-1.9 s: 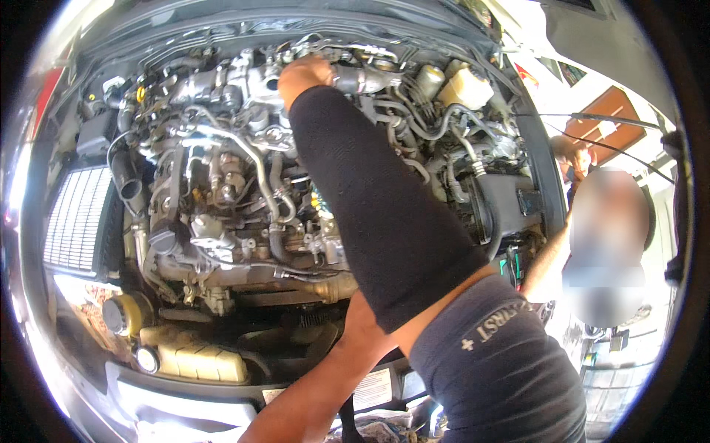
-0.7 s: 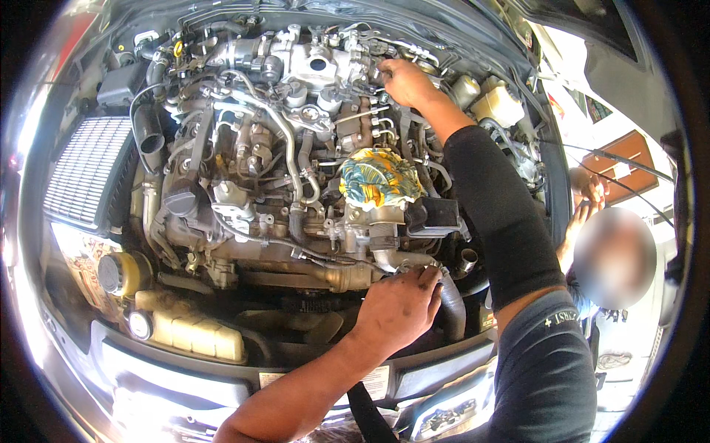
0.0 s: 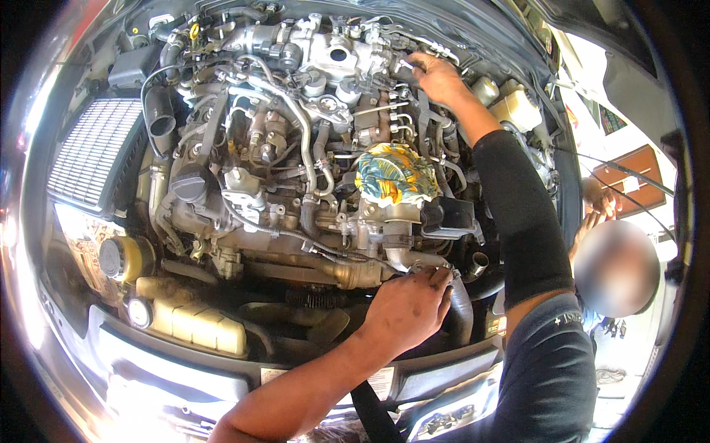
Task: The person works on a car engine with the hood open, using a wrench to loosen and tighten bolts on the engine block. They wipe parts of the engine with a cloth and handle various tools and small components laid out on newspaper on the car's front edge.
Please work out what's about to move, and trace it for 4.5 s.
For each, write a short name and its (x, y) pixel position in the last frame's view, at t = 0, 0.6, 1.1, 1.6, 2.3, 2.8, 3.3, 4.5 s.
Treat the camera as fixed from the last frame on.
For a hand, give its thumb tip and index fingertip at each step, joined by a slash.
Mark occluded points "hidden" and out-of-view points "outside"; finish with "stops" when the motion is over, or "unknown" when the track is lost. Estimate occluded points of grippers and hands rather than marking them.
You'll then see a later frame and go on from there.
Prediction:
right hand: (413, 69)/(409, 58) (407, 71)/(406, 66) (408, 63)/(414, 59) (403, 63)/(401, 66) (406, 57)/(406, 67) (401, 60)/(398, 63) (396, 60)/(424, 60) (399, 64)/(413, 57)

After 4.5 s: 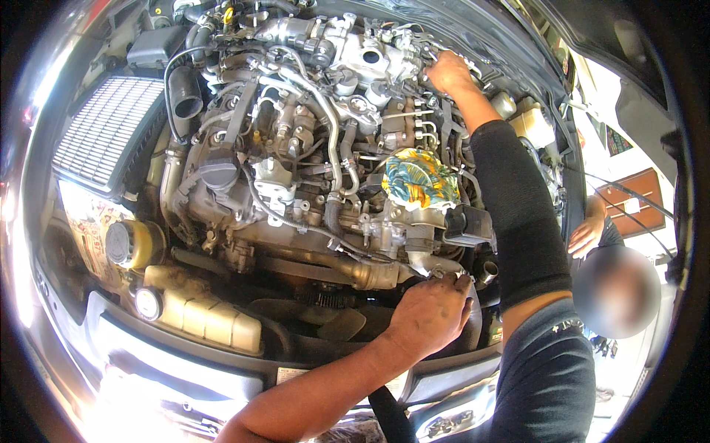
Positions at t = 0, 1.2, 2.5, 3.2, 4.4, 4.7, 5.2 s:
right hand: (424, 71)/(438, 66) (425, 71)/(437, 69) (424, 70)/(439, 74) (428, 71)/(438, 74) (437, 66)/(433, 70) (434, 74)/(428, 75) (430, 68)/(421, 67)

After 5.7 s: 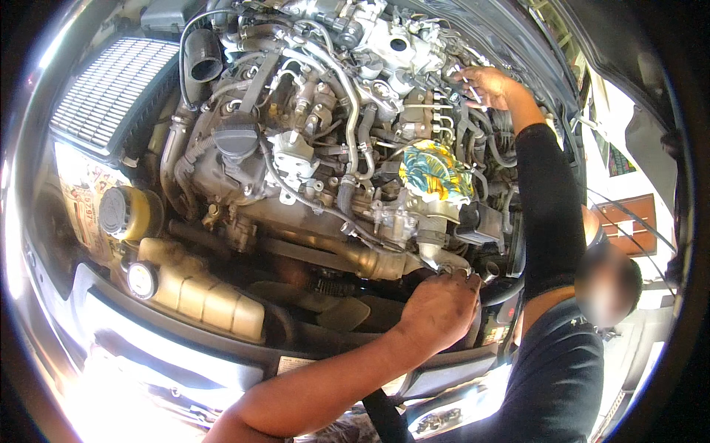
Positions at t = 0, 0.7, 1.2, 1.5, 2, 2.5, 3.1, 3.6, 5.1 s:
right hand: (461, 70)/(456, 80) (453, 67)/(445, 69) (461, 72)/(463, 68) (468, 76)/(460, 63) (442, 61)/(441, 60) (468, 80)/(464, 63) (457, 47)/(466, 40) (467, 57)/(473, 57) (490, 82)/(495, 100)

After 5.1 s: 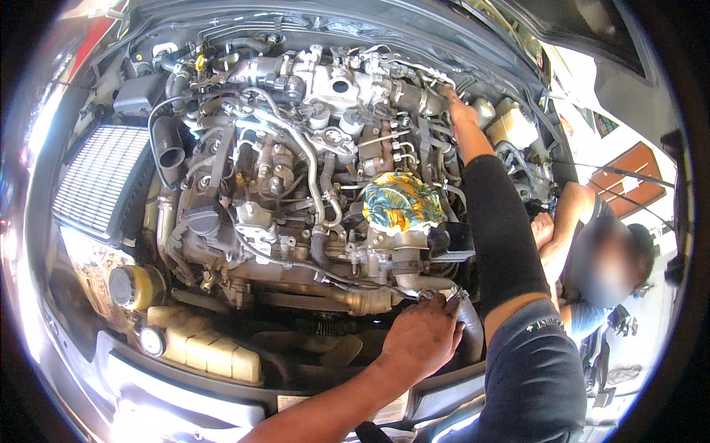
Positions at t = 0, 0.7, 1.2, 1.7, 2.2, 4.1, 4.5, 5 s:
right hand: (448, 91)/(460, 106) (422, 82)/(425, 95) (423, 78)/(428, 92) (425, 77)/(428, 88) (427, 79)/(431, 88) (417, 117)/(418, 87) stops

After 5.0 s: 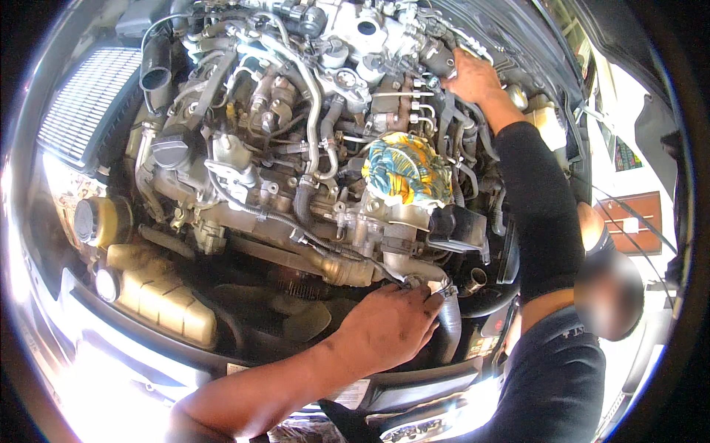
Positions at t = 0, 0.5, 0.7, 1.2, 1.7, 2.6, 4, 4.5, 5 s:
right hand: (445, 81)/(457, 53) (442, 79)/(456, 47) (442, 80)/(456, 50) (442, 80)/(453, 42) (422, 47)/(447, 50) (450, 56)/(448, 50) (453, 63)/(454, 57) (423, 54)/(424, 50) (457, 74)/(448, 55)

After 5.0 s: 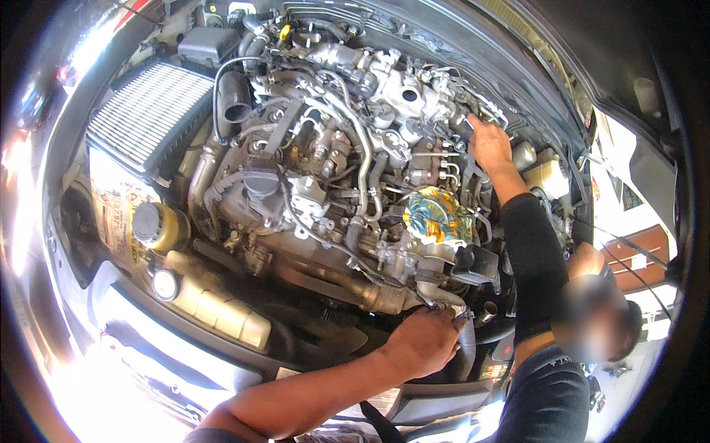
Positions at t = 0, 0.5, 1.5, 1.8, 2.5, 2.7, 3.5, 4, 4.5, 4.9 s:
right hand: (478, 135)/(471, 118) (468, 127)/(469, 115) (471, 125)/(471, 111) (469, 127)/(469, 116) (473, 131)/(469, 113) (470, 123)/(472, 111) (453, 113)/(454, 107) (465, 125)/(464, 110) (466, 121)/(465, 111) (470, 129)/(465, 108)

